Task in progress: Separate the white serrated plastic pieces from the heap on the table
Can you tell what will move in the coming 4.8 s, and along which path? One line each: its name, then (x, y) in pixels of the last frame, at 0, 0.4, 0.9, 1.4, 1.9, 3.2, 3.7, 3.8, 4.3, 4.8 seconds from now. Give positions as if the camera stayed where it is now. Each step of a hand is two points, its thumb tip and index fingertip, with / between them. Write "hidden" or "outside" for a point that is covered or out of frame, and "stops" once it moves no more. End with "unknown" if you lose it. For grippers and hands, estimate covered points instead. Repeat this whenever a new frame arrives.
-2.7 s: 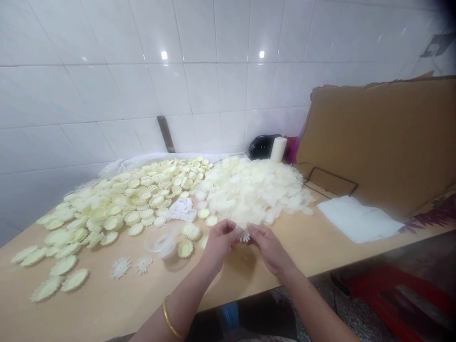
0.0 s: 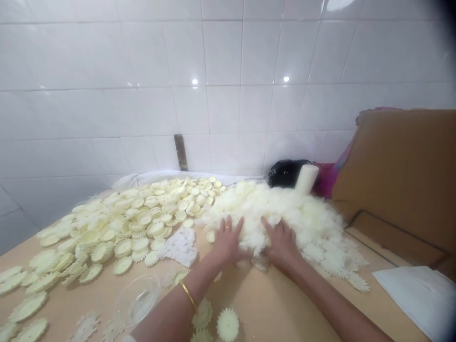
heap of white serrated pieces: (278, 219) (275, 222) (277, 228) stops
cream stack of serrated discs: (228, 325) (228, 325) (228, 325) (227, 311) hidden (228, 313) (240, 292) (244, 290) (237, 254) (256, 278)
cream stack of serrated discs: (202, 338) (202, 338) outside hidden hidden hidden (228, 332) stops
left hand: (254, 259)/(241, 219) (252, 271)/(241, 222) outside/(215, 318) (201, 321)/(212, 307) (218, 299)/(225, 286) (227, 302)/(229, 300) (227, 294)/(228, 300) (238, 288)/(239, 281) (239, 245)/(236, 241) (260, 282)/(257, 294)
right hand: (265, 247)/(264, 219) (267, 247)/(269, 220) (264, 295)/(260, 282) (230, 305)/(230, 306) (245, 279)/(241, 289) (235, 307)/(240, 328) (248, 288)/(258, 309) (251, 282)/(258, 301) (241, 317)/(242, 327) (256, 279)/(257, 294)

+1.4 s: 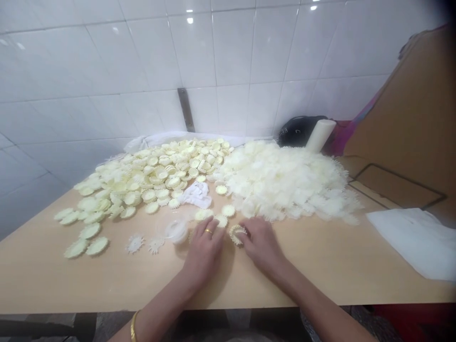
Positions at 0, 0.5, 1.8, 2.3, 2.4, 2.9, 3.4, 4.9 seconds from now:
cream stack of serrated discs: (238, 235) hidden (240, 233) (249, 220) (252, 219) (247, 195) (263, 212) (247, 197)
left hand: (218, 240)/(225, 234) (231, 227)/(236, 220) (239, 227)/(240, 227) (239, 222)/(239, 226) (248, 218)/(248, 215) (248, 188)/(245, 186) (266, 214)/(263, 223) (241, 190)/(244, 201)
right hand: (240, 231)/(240, 233) (253, 215)/(249, 222) (245, 230)/(249, 242) (256, 218)/(263, 231) (258, 214)/(264, 226) (249, 238)/(250, 243) (263, 211)/(263, 222) (251, 189)/(249, 197)

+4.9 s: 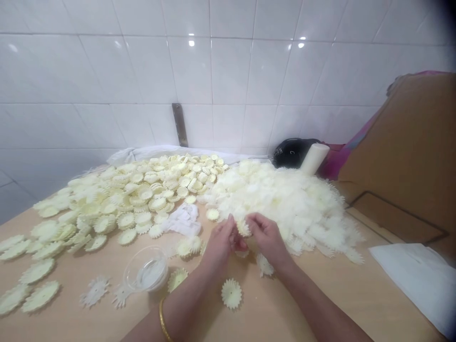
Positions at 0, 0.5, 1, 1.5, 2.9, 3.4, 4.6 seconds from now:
left hand: (236, 220)/(239, 232) (238, 223)/(238, 230) (249, 227)/(241, 239) (246, 230)/(243, 236) (246, 230)/(241, 238) (250, 228)/(247, 239) (251, 232)/(248, 234)
right hand: (248, 220)/(245, 228) (251, 217)/(247, 217) (261, 213)/(262, 223) (283, 203)/(278, 201) (255, 218)/(252, 224) (266, 212)/(266, 220) (251, 221)/(250, 229)

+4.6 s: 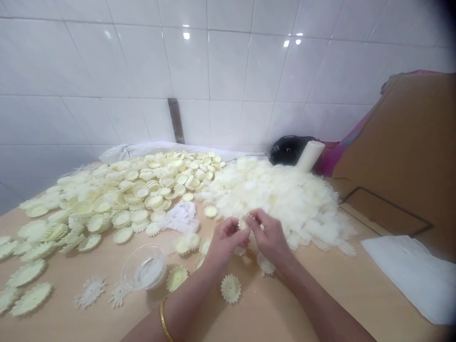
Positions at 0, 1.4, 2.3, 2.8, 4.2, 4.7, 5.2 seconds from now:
left hand: (249, 228)/(246, 231) (243, 224)/(242, 231) (244, 228)/(243, 235) (246, 226)/(245, 229) (240, 222)/(239, 226) (242, 228)/(241, 233) (240, 229)/(238, 230)
right hand: (250, 218)/(249, 225) (247, 222)/(246, 226) (270, 207)/(266, 205) (249, 219)/(249, 228) (248, 223)/(240, 227) (248, 225)/(244, 232) (252, 218)/(250, 226)

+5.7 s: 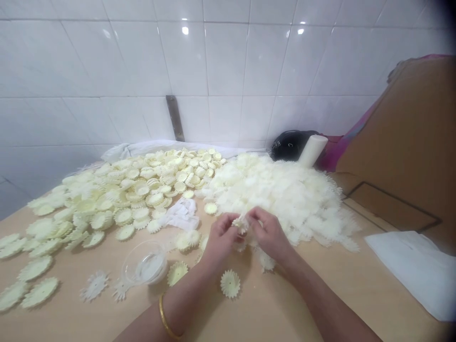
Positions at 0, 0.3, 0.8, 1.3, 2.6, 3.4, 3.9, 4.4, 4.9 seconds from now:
left hand: (242, 228)/(245, 222) (240, 225)/(243, 223) (243, 223)/(246, 227) (241, 223)/(238, 226) (241, 221)/(239, 228) (245, 223)/(240, 228) (245, 222)/(247, 222) (239, 220)/(234, 232) (246, 224)/(245, 223)
right hand: (249, 217)/(249, 226) (249, 214)/(252, 224) (251, 211)/(252, 224) (281, 195)/(282, 202) (242, 223)/(247, 221) (247, 214)/(253, 227) (245, 216)/(251, 233) (247, 218)/(243, 226) (249, 213)/(251, 225)

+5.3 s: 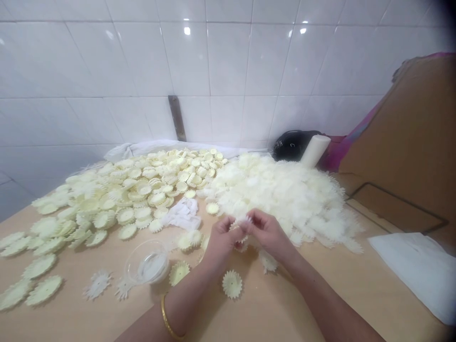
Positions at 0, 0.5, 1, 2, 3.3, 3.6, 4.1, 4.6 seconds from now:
cream stack of serrated discs: (240, 226) (246, 235) (244, 234) (241, 232) (242, 232) (240, 229) (239, 231) (242, 226)
left hand: (248, 225)/(243, 230) (256, 231)/(256, 236) (252, 230)/(253, 232) (247, 221)/(251, 226) (251, 227)/(252, 232) (247, 223)/(250, 231) (238, 216)/(242, 233) (247, 224)/(247, 224)
right hand: (244, 221)/(247, 227) (279, 199)/(276, 207) (274, 204)/(268, 203) (247, 217)/(248, 228) (272, 205)/(265, 202) (251, 219)/(244, 221) (242, 227)/(239, 226) (252, 212)/(254, 227)

